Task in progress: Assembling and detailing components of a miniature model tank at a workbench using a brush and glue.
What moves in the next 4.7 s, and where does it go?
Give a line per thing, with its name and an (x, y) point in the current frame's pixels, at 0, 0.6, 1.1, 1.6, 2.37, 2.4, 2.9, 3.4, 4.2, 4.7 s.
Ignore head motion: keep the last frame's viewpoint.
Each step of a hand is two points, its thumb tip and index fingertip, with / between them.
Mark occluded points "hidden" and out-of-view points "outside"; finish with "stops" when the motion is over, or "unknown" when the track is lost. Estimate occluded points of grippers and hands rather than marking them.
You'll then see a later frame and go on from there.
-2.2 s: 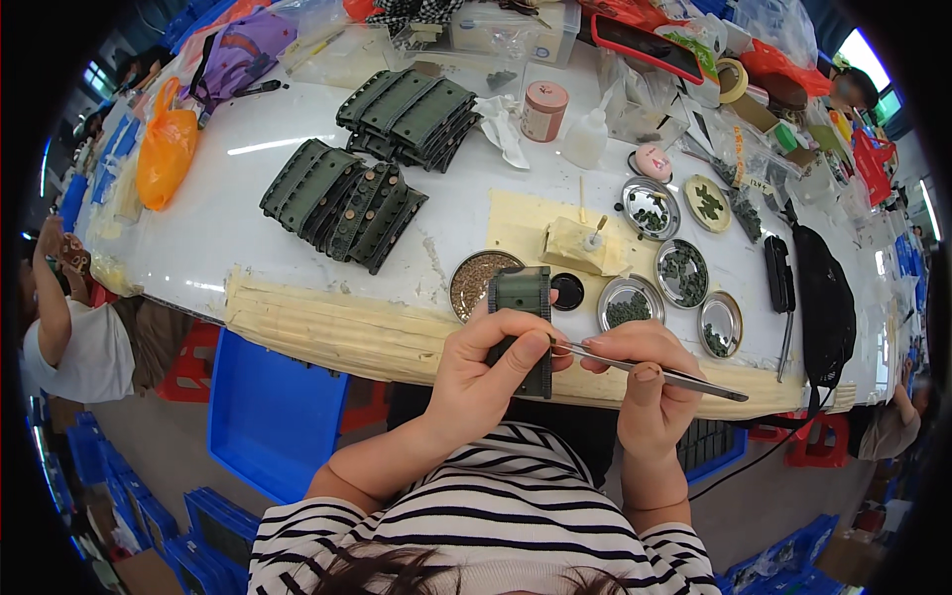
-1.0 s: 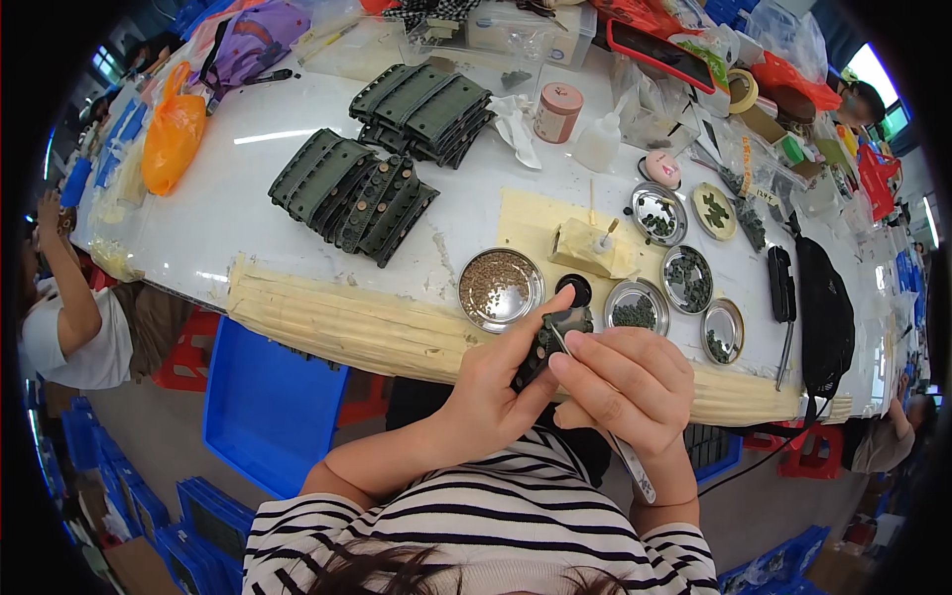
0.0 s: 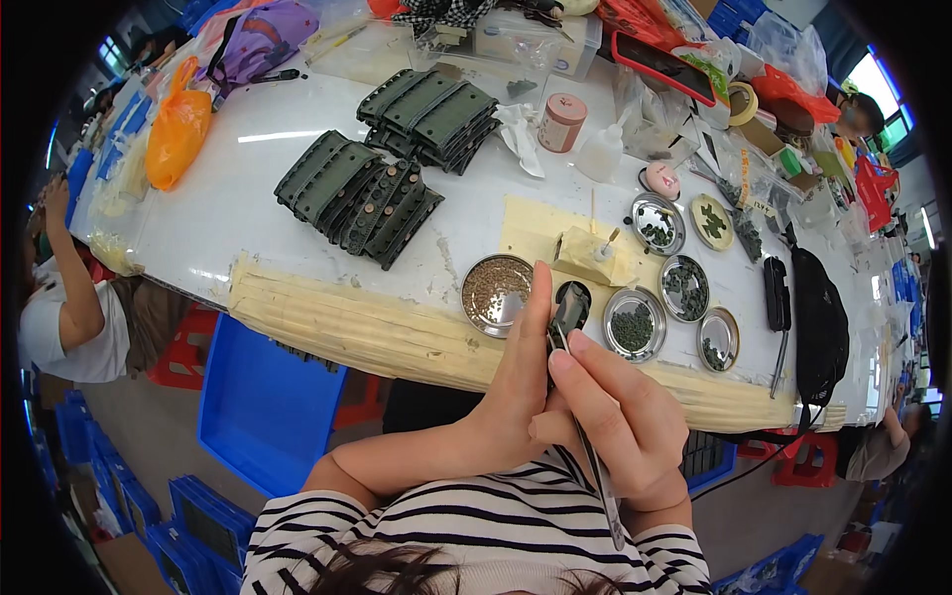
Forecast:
dark green model tank hull: (567, 320) (563, 322) (545, 331) (522, 338) (535, 365) (536, 365) (537, 368) (526, 350) (533, 344) (534, 343)
metal tweezers: (589, 440) (576, 445) (648, 441) (674, 289) (680, 326) (677, 327) (662, 325) (679, 303) (643, 334) (641, 335)
thin wooden-handled glue applicator: (611, 239) (611, 239) (611, 239) (611, 239) (626, 298) (621, 299) (608, 301) (635, 248) (581, 326) (580, 326)
left hand: (588, 390)/(525, 274) (562, 343)/(553, 291) (562, 353)/(561, 298) (529, 339)/(546, 315) (522, 306)/(566, 332) (523, 307)/(567, 333) (524, 310)/(570, 334) (520, 318)/(550, 323) (509, 354)/(550, 314) (510, 355)/(551, 315)
right hand: (572, 399)/(564, 357) (564, 399)/(558, 359) (601, 411)/(606, 375) (647, 247)/(649, 232) (645, 289)/(635, 280) (643, 292)/(631, 284) (633, 289)/(619, 285) (648, 248)/(654, 246) (588, 307)/(595, 306) (582, 309)/(593, 305)

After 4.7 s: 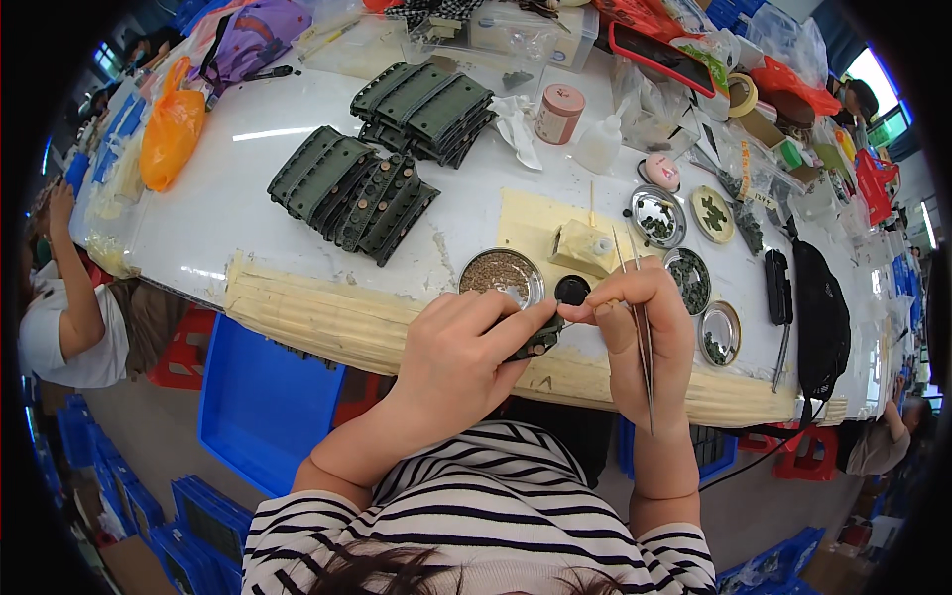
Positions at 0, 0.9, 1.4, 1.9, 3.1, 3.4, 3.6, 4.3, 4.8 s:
dark green model tank hull: (533, 339) (530, 335) (535, 338) (539, 341) (509, 367) (495, 365) (478, 362) (504, 346) (520, 351)
metal tweezers: (643, 330) (662, 292) (668, 323) (649, 327) (647, 286) (693, 337) (698, 356) (668, 383) (707, 386)
thin wooden-handled glue applicator: (580, 321) (624, 237) (613, 291) (587, 315) (609, 232) stops
round steel dish of copper-colored parts: (501, 289) (501, 289) (501, 289) (501, 289) (501, 289) (500, 289) (494, 286) (475, 282) (475, 282)
left hand: (509, 351)/(550, 310) (512, 352)/(538, 309) (513, 355)/(545, 314) (516, 357)/(555, 315) (521, 376)/(524, 344) (503, 376)/(512, 339) (485, 374)/(496, 333) (521, 365)/(525, 344) (534, 350)/(545, 326)
right hand: (582, 304)/(593, 300) (637, 230)/(645, 229) (627, 279)/(629, 278) (606, 292)/(602, 293) (621, 241)/(630, 223) (662, 291)/(672, 269) (668, 322)/(678, 306) (634, 363)/(655, 356) (722, 381)/(684, 354)

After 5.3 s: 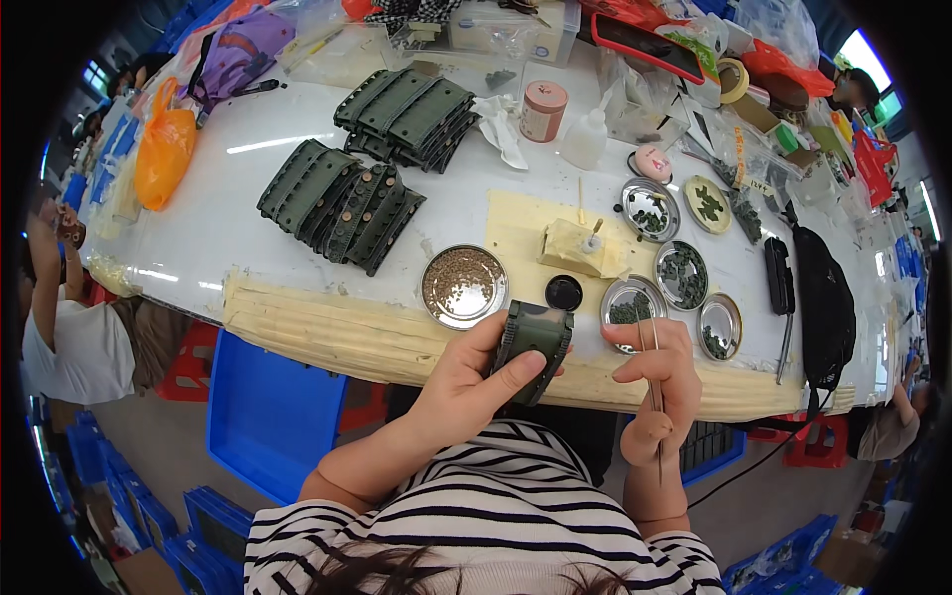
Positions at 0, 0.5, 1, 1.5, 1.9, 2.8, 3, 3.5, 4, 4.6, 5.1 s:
dark green model tank hull: (528, 351) (537, 353) (548, 371) (547, 375) (545, 376) (244, 272) (249, 248) (243, 262) stops
dark green model tank hull: (353, 214) (353, 214) (353, 214) (353, 214) (353, 214) (353, 214) (353, 214) (352, 208) (369, 224) (556, 402) (489, 352)
metal tweezers: (656, 387) (638, 401) (637, 420) (632, 422) (631, 418) hidden hidden hidden (714, 404) (654, 402) (684, 366)
left hand: (537, 358)/(549, 322) (541, 370)/(557, 330) (548, 387)/(566, 350) (551, 389)/(569, 353) (551, 390)/(569, 357) (233, 251)/(232, 251) (239, 231)/(233, 228) (358, 220)/(328, 225) (336, 287)/(319, 263) (532, 449)/(529, 328) (480, 347)/(500, 301)
right hand: (646, 430)/(619, 369) (626, 462)/(605, 392) (585, 445)/(601, 366) (561, 423)/(569, 370) (563, 405)/(564, 368) outside outside outside/(633, 591) (750, 441)/(688, 428) (561, 454)/(634, 409) (654, 363)/(673, 326)

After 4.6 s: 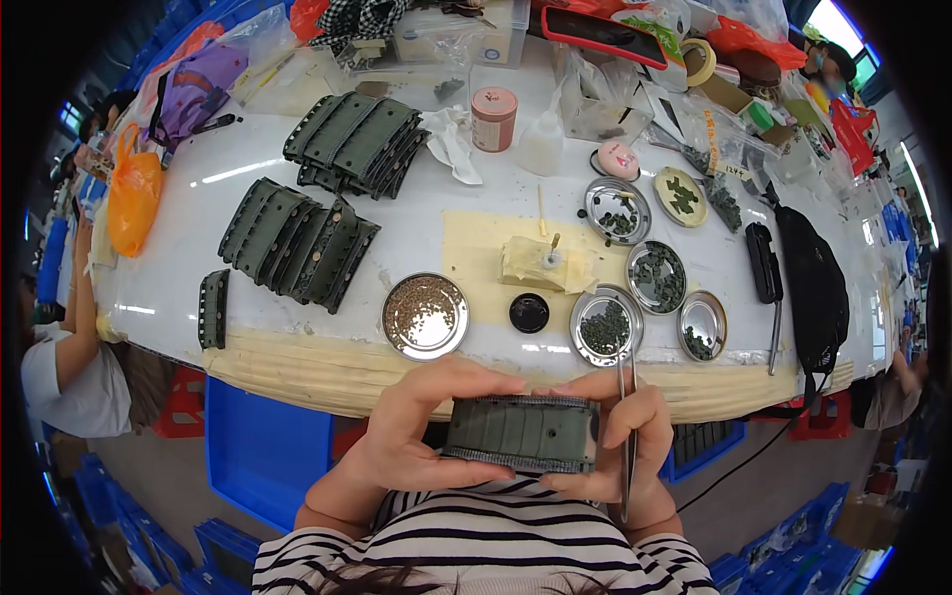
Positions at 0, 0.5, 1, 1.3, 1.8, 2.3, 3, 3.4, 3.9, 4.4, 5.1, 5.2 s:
dark green model tank hull: (521, 434) (451, 386) (459, 380) (465, 384) (468, 384) (509, 388) (501, 392) (502, 392) (443, 375) (435, 374) (437, 361) (439, 365)
metal tweezers: (628, 424) (660, 381) (659, 339) (657, 336) (641, 330) (633, 392) (569, 471) (570, 468) (628, 338) (608, 328) (606, 414) (607, 409)
left hand: (504, 480)/(484, 363) (441, 382)/(460, 330) (465, 374)/(477, 337) (470, 374)/(476, 328) (474, 381)/(490, 385) (520, 374)/(533, 394) (504, 359)/(519, 394) (506, 362)/(522, 393) (467, 390)/(446, 298) (443, 378)/(450, 319) (442, 350)/(439, 309) (442, 354)/(441, 312)
right hand: (534, 482)/(607, 433) (627, 381)/(646, 339) (622, 322)/(615, 319) (619, 319)/(613, 321) (612, 317)/(608, 321) (572, 392)/(556, 383) (507, 466)/(526, 411) (507, 466)/(526, 411) (587, 319)/(569, 320) (565, 311)/(558, 311) (598, 410)/(545, 380) (595, 402)/(543, 378)

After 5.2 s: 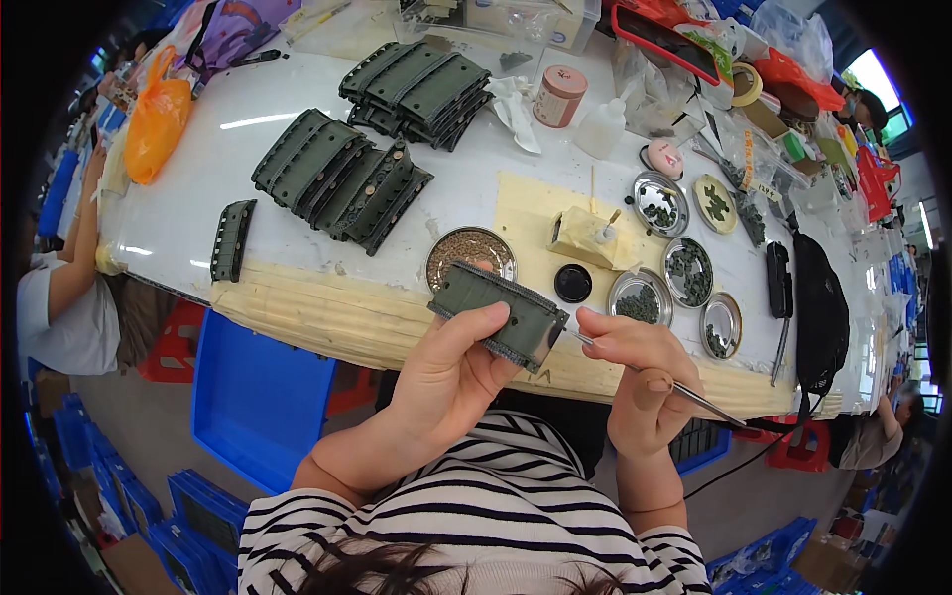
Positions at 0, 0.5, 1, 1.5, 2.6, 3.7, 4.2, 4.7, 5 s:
dark green model tank hull: (498, 315) (504, 322) (504, 321) (505, 321) (508, 323) (524, 325) stops
metal tweezers: (657, 378) (656, 379) (653, 379) (649, 387) (652, 404) (646, 433) (642, 437) stops
left hand: (492, 308)/(492, 268) (497, 313)/(508, 273) (499, 314)/(512, 276) (501, 316)/(514, 277) (506, 317)/(506, 274) (515, 320)/(536, 272) (521, 320)/(536, 270) (518, 318)/(534, 272) (513, 317)/(533, 282)
right hand: (650, 368)/(596, 343) (633, 367)/(590, 345) (620, 367)/(591, 345) (617, 374)/(589, 352) (616, 408)/(591, 360) (599, 455)/(598, 386) (586, 435)/(595, 389) (591, 455)/(591, 383) (601, 426)/(591, 381)

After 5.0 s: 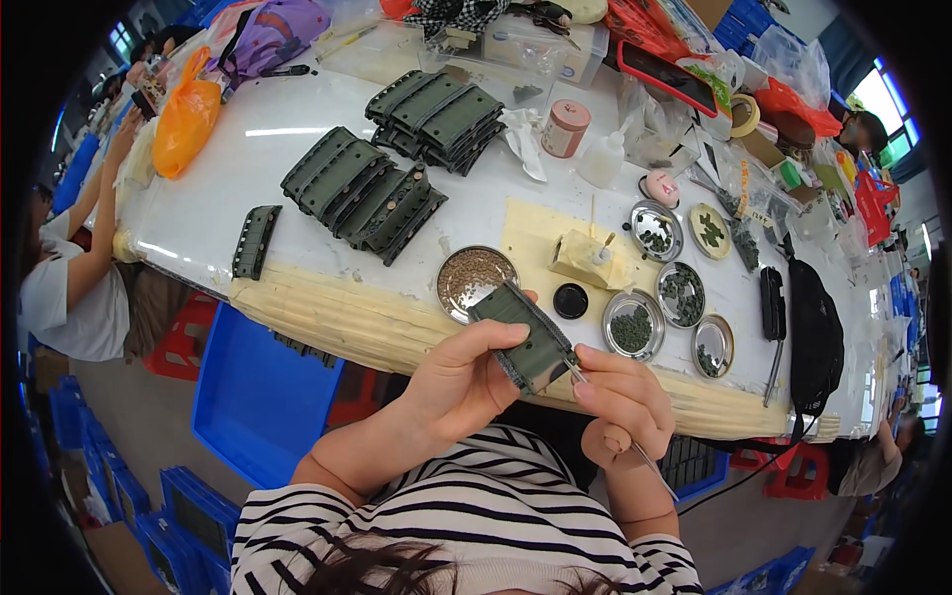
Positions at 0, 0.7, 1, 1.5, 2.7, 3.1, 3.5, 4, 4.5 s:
dark green model tank hull: (522, 336) (520, 331) (512, 323) (513, 324) (514, 297) (513, 300) (464, 272) (416, 283) (421, 287)
metal tweezers: (623, 431) (634, 432) (633, 432) (630, 429) (627, 400) (623, 399) (659, 393) (556, 309) (571, 305)
left hand: (513, 326)/(533, 297) (517, 324)/(534, 286) (509, 326)/(521, 273) (514, 324)/(521, 276) (469, 273)/(511, 259) (465, 280)/(507, 261) (406, 265)/(446, 217) (409, 277)/(420, 237) (418, 278)/(404, 223)
right hand: (589, 424)/(581, 383) (589, 469)/(588, 386) (603, 431)/(587, 385) (581, 451)/(581, 379) (561, 400)/(583, 339) (561, 394)/(581, 344) (598, 372)/(610, 338) (513, 307)/(518, 301) (523, 302)/(527, 299)

